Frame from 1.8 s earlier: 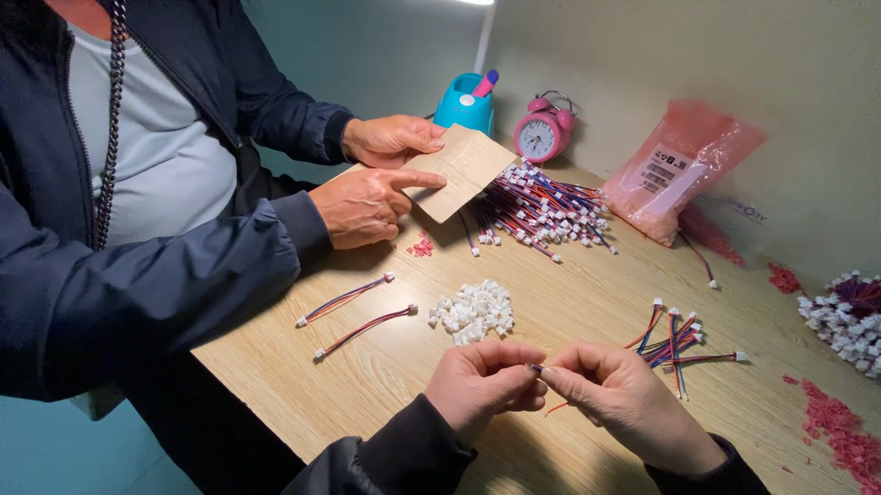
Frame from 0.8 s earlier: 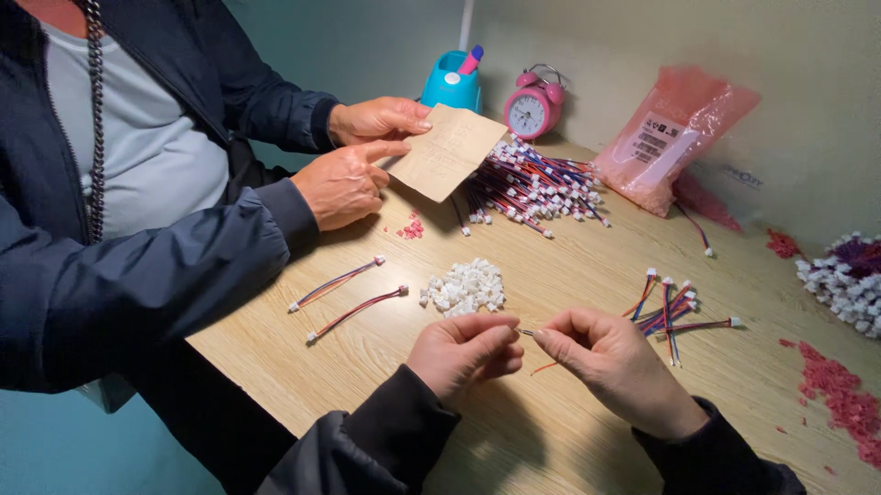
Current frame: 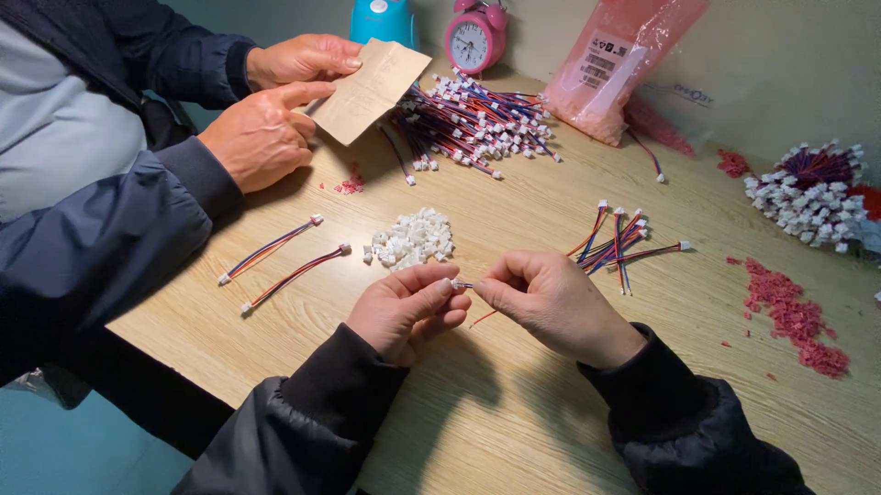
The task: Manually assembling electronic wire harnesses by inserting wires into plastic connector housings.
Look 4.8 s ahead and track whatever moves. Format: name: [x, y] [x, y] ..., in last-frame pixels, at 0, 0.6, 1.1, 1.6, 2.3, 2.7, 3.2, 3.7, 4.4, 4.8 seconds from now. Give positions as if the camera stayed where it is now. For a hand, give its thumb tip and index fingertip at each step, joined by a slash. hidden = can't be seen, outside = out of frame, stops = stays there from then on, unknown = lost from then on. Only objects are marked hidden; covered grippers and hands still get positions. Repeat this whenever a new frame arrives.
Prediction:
right hand: [482, 291]/[480, 294] [480, 290]/[482, 294] [478, 293]/[484, 300] [477, 295]/[476, 295] [473, 297]/[470, 301] [472, 295]/[472, 301] [472, 286]/[464, 285] [476, 289]/[484, 292] [478, 285]/[493, 291] [477, 284]/[495, 291]

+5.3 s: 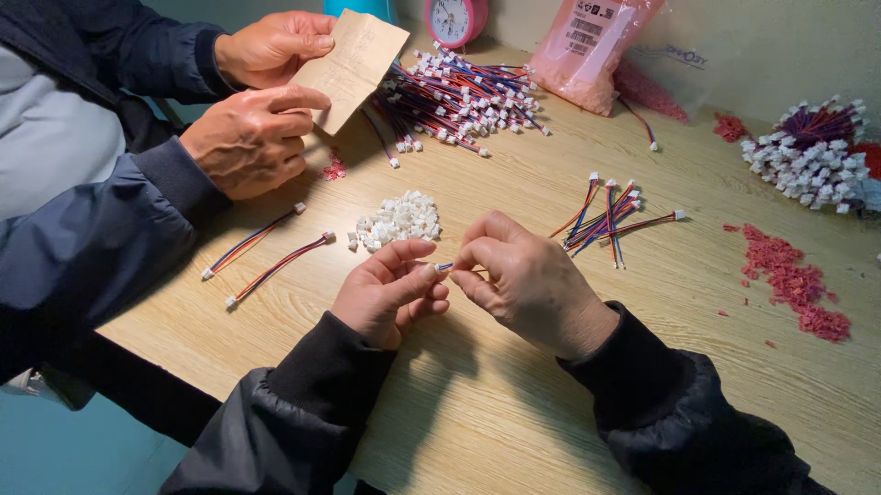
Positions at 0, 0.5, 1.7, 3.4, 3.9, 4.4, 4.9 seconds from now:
multicolored wire harness with white connectors: [450, 267] [451, 269] [439, 267] [281, 252] stops
multicolored wire harness with one white connector: hidden hidden hidden [604, 163] [548, 287] [490, 282] [462, 274]
right hand: [458, 272]/[472, 276] [464, 269]/[479, 279] [448, 271]/[462, 273] [660, 203]/[653, 193] [582, 293]/[561, 268] outside outside

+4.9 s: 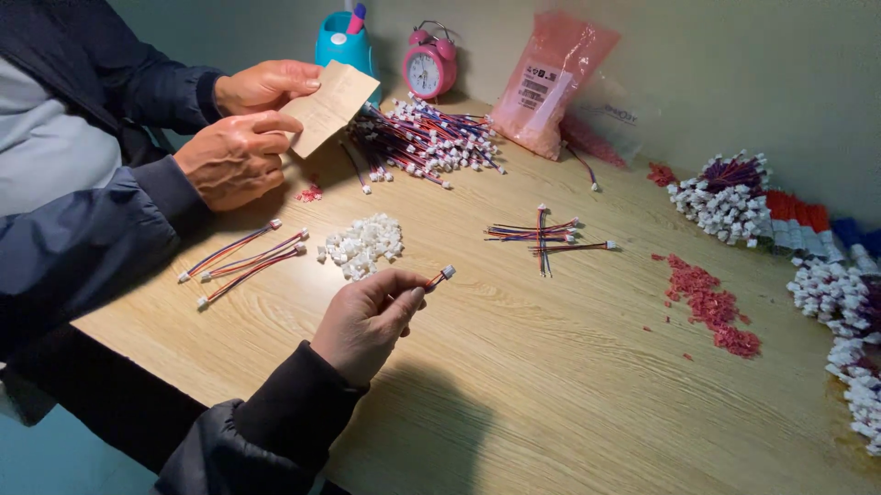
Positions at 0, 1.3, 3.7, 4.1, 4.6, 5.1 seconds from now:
multicolored wire harness with one white connector: [424, 286] [468, 310] [731, 345] [462, 303] [458, 283] [458, 281]
left hand: [424, 296]/[431, 286] [470, 321]/[466, 317] unknown
right hand: outside/[588, 476] [470, 307]/[466, 299] [756, 177]/[812, 113] [485, 253]/[479, 230] [477, 248]/[476, 271] [460, 270]/[469, 285]

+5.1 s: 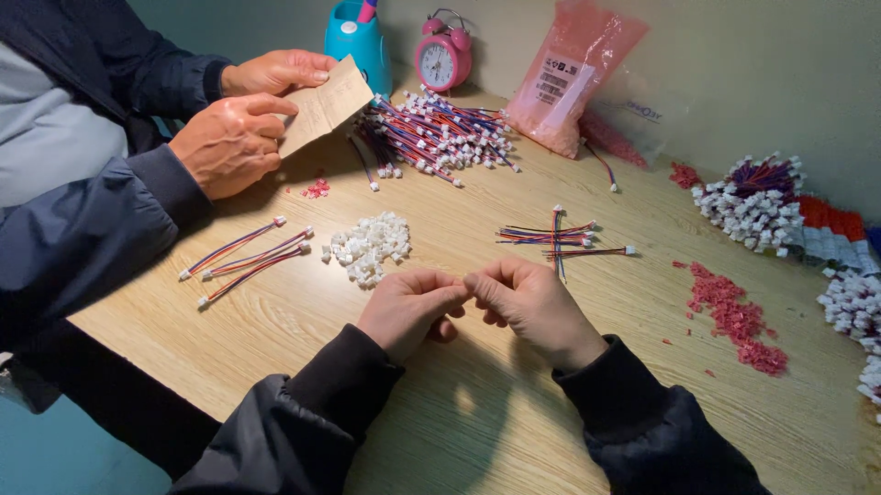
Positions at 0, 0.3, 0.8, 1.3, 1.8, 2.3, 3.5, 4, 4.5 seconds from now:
multicolored wire harness with one white connector: [464, 286] [462, 286] [463, 288] [459, 287] [471, 280] [481, 277] [458, 297] [472, 283] [462, 293]
left hand: [470, 293]/[467, 292] [464, 290]/[461, 292] [455, 291]/[455, 295] [456, 292]/[456, 289] [457, 292]/[458, 289] [451, 292]/[454, 292] [449, 287]/[454, 293] [455, 281]/[457, 276] [451, 283]/[449, 275]
right hand: [467, 276]/[475, 290] [474, 264]/[476, 286] [470, 286]/[477, 261] [463, 289]/[476, 271] [492, 272]/[504, 256] [524, 257]/[532, 244] [462, 287]/[459, 288] [483, 279]/[478, 278] [474, 289]/[468, 295]

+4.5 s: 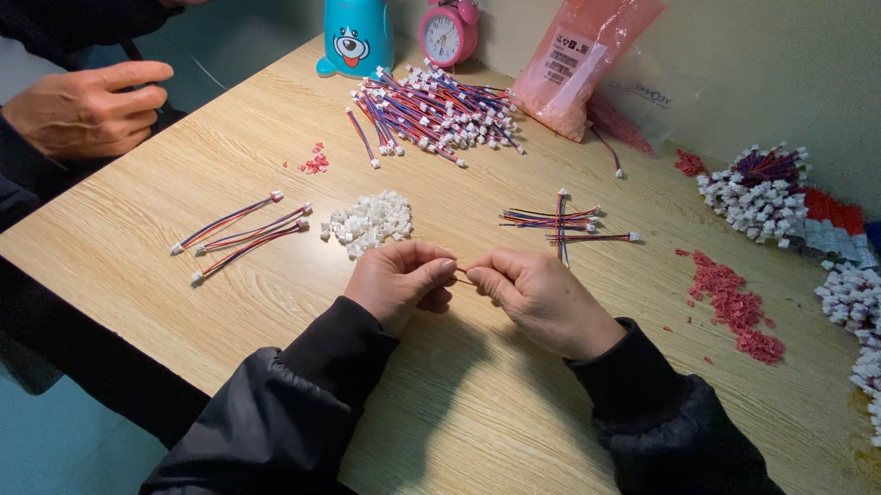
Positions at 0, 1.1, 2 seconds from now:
multicolored wire harness with one white connector: [465, 275] [504, 259] [465, 286]
left hand: [454, 265]/[451, 256] [476, 272]/[479, 276] [456, 285]/[457, 294]
right hand: [478, 270]/[471, 277] [524, 235]/[522, 223] [472, 283]/[475, 296]

